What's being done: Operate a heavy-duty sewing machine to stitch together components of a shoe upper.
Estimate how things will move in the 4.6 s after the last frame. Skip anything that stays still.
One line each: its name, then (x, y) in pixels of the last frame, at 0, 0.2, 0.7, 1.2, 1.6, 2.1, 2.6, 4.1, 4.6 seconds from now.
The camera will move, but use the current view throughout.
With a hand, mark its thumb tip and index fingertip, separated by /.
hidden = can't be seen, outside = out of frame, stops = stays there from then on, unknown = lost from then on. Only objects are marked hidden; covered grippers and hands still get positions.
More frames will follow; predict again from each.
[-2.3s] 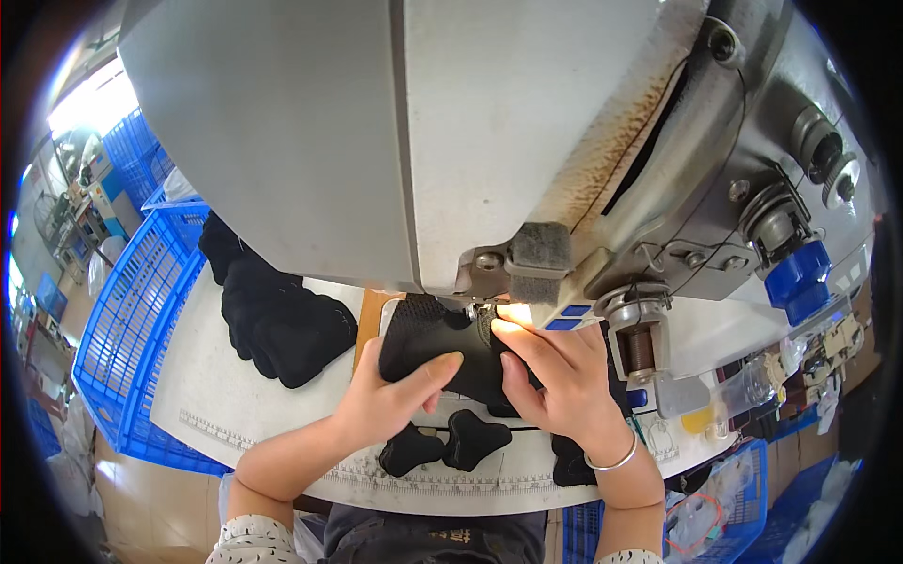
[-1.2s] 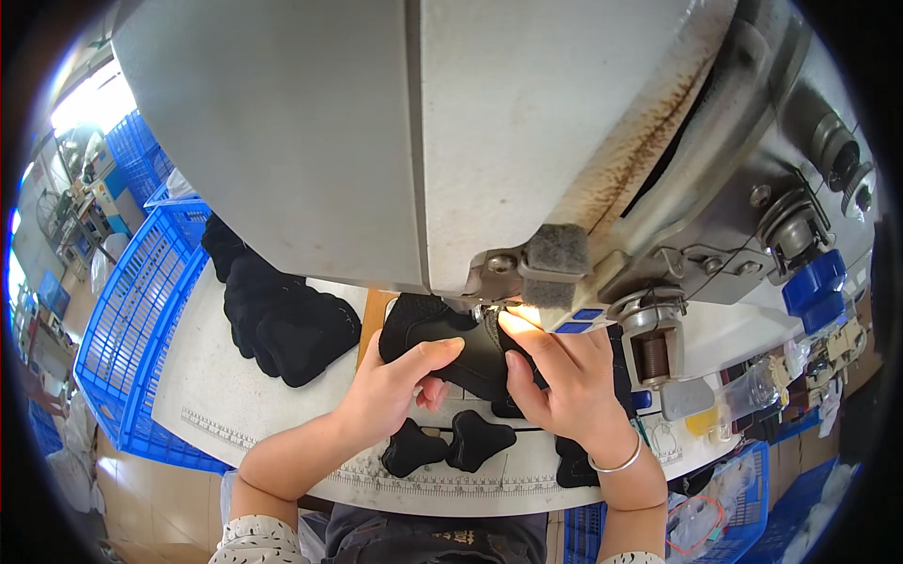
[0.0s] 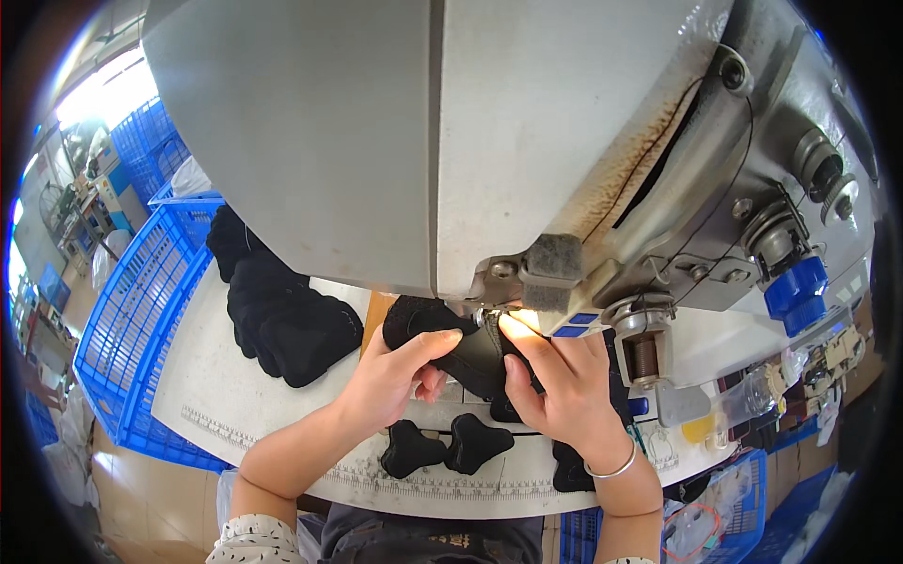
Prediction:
black shoe tongue with stitched patch: (463, 347) (467, 351) (338, 281) (318, 341) stops
black mesh shoe tongue panel: hidden hidden (532, 390) (532, 390) (532, 390) (532, 390) (508, 437) (484, 479) (476, 473)
small black three-lobed patch: (412, 450) (412, 450) (412, 450) (412, 450) (412, 450) (418, 447) (453, 474) (475, 505) (478, 515)
left hand: (450, 334)/(445, 356) (455, 334)/(453, 358) (313, 285)/(307, 311) (291, 344)/(265, 329) (406, 455)/(405, 420) (412, 450)/(392, 429) (437, 475)/(440, 460) (458, 482)/(457, 407) (473, 502)/(478, 491)
right hand: (521, 363)/(514, 329) (524, 364)/(517, 332) (555, 379)/(546, 352) (601, 411)/(596, 400) (580, 428)/(592, 413) (561, 412)/(580, 377) (550, 465)/(559, 456) (504, 503)/(520, 505) (504, 513)/(521, 514)

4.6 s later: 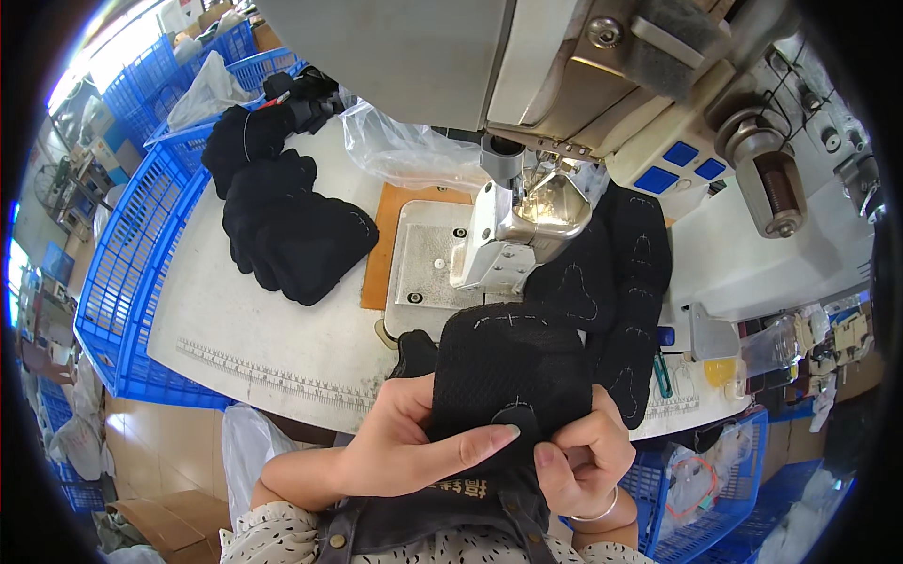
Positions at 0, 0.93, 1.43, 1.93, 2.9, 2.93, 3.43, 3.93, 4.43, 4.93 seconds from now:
black mesh shoe tongue panel: (511, 391) (514, 395) (501, 389) (470, 363) (471, 354) (474, 353) (458, 327) (511, 243) (508, 240) (504, 244)
small black three-lobed patch: (505, 447) (504, 460) (493, 453) (477, 437) (478, 425) (480, 424) (468, 368) (493, 248) (491, 245) (486, 251)
left hand: (503, 430)/(508, 417) (505, 435)/(505, 437) (504, 421)/(485, 433) (466, 395)/(480, 376) (464, 390)/(478, 368) (464, 387)/(478, 365) (452, 318)/(464, 309) (497, 191)/(507, 177) (484, 193)/(499, 179) (489, 196)/(497, 180)
right hand: (536, 445)/(555, 448) (537, 453)/(554, 452) (532, 451)/(550, 449) (540, 447)/(557, 433) (554, 425)/(591, 392) (551, 426)/(587, 389) (528, 373)/(549, 380) (557, 264)/(552, 282) (552, 260)/(550, 283) (544, 270)/(545, 289)

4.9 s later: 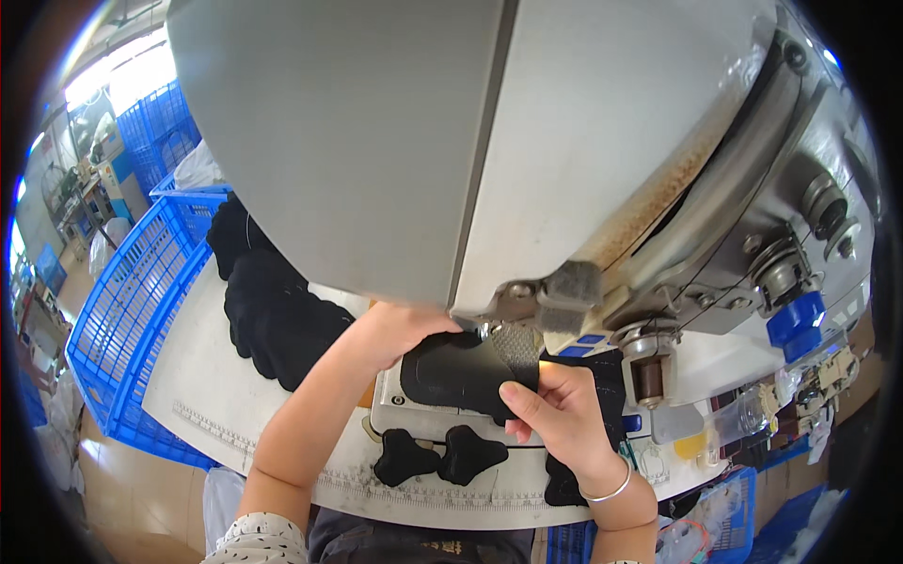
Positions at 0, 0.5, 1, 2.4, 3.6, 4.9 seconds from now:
black mesh shoe tongue panel: (471, 367) (471, 363) (469, 360) (465, 353) (470, 348) (474, 342)
small black three-lobed patch: (459, 367) (458, 363) (457, 358) (460, 350) (467, 349) (461, 335)
left hand: (462, 321)/(470, 305) (462, 320)/(467, 307) (459, 317)/(465, 310) (471, 361)/(468, 367) (474, 345)/(469, 346) (456, 320)/(455, 328)
right hand: (505, 386)/(507, 399) (504, 384)/(508, 401) (501, 380)/(507, 404) (555, 381)/(538, 359) (532, 384)/(506, 358) (522, 372)/(507, 349)

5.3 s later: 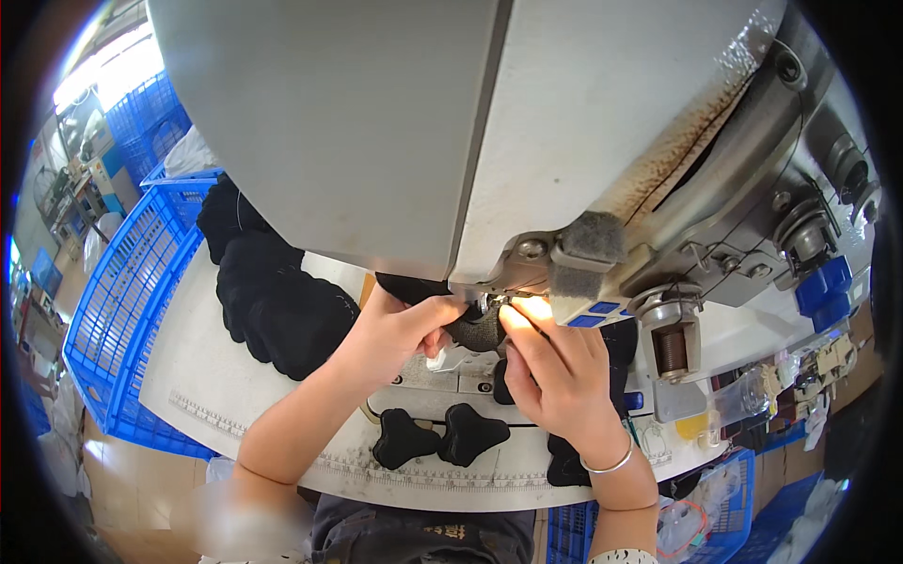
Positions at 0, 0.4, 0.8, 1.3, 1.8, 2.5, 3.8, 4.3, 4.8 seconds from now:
black mesh shoe tongue panel: (464, 310) (441, 307) (432, 303) (422, 307) (422, 322) (417, 326) (427, 336) (429, 341) (430, 325)
small black three-lobed patch: (436, 290) (431, 294) (426, 296) (428, 299) (439, 318) (446, 331) (455, 335) (456, 338) (458, 322)
left hand: (456, 295)/(455, 308) (460, 310)/(456, 326) (461, 309)/(461, 331) (463, 313)/(463, 322) (477, 327)/(471, 317) (447, 341)/(447, 318) (469, 356)/(467, 369) (471, 362)/(465, 389) (470, 339)/(458, 373)
right hand: (522, 349)/(511, 319) (525, 351)/(506, 325) (526, 356)/(508, 330) (529, 348)/(516, 319) (526, 355)/(511, 325) (525, 348)/(509, 326) (529, 355)/(512, 338) (517, 380)/(505, 374) (515, 378)/(507, 361)

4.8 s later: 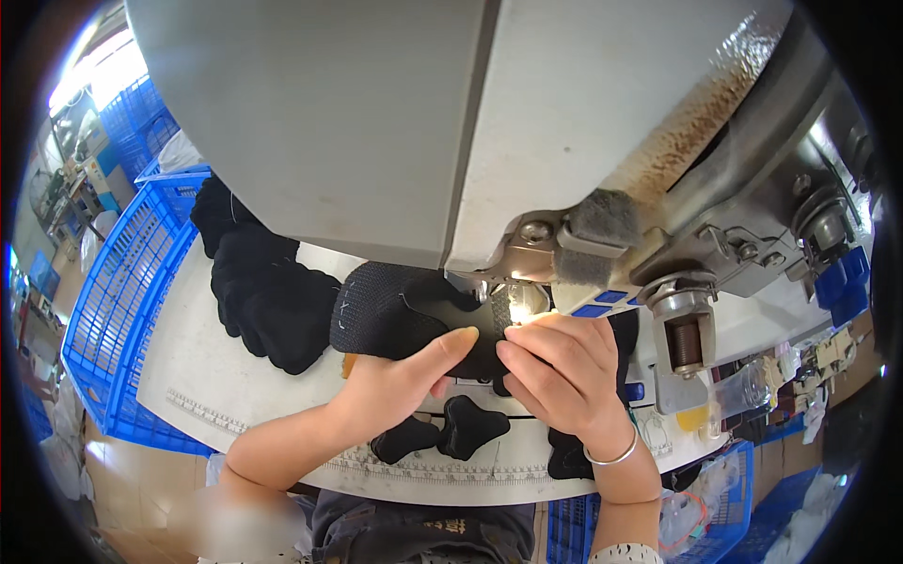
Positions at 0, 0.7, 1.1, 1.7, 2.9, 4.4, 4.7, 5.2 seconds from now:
black mesh shoe tongue panel: (426, 317) (428, 285) (422, 292) (408, 305) (420, 345) (462, 357) stops
small black three-lobed patch: (454, 314) (425, 278) (428, 287) (426, 288) (435, 315) (456, 335) stops
left hand: (467, 332)/(455, 366) (452, 296)/(458, 314) (448, 295)/(458, 309) (462, 306)/(464, 322) (424, 330)/(425, 277) (482, 365)/(485, 344) (485, 360)/(487, 345) (485, 346)/(490, 339)
right hand: (514, 371)/(505, 354) (519, 342)/(509, 330) (526, 342)/(513, 325) (519, 350)/(503, 329) (518, 357)/(498, 331) (539, 349)/(519, 326) (542, 345)/(519, 323) (548, 354)/(508, 333)

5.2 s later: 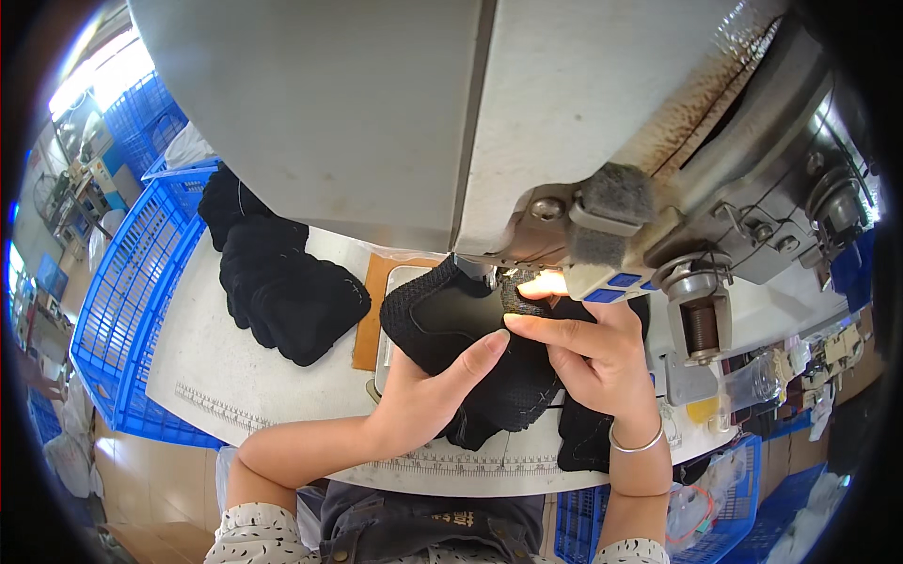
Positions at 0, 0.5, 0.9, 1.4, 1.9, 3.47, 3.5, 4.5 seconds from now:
black mesh shoe tongue panel: (471, 338) (473, 339) (473, 338) (472, 339) (475, 331) (472, 311) stops
small black three-lobed patch: (464, 316) (465, 316) (465, 317) (464, 317) (471, 312) (455, 280) (454, 280) (446, 272)
left hand: (497, 334)/(502, 327) (489, 338)/(495, 326) (495, 345)/(498, 329) (493, 351)/(495, 323) (495, 338)/(497, 318) (469, 288)/(479, 269) (469, 288)/(479, 269) (471, 281)/(473, 281)
right hand: (560, 342)/(521, 321) (560, 339)/(521, 320) (560, 346)/(519, 325) (560, 345)/(520, 328) (567, 339)/(523, 314) (554, 331)/(532, 295) stops

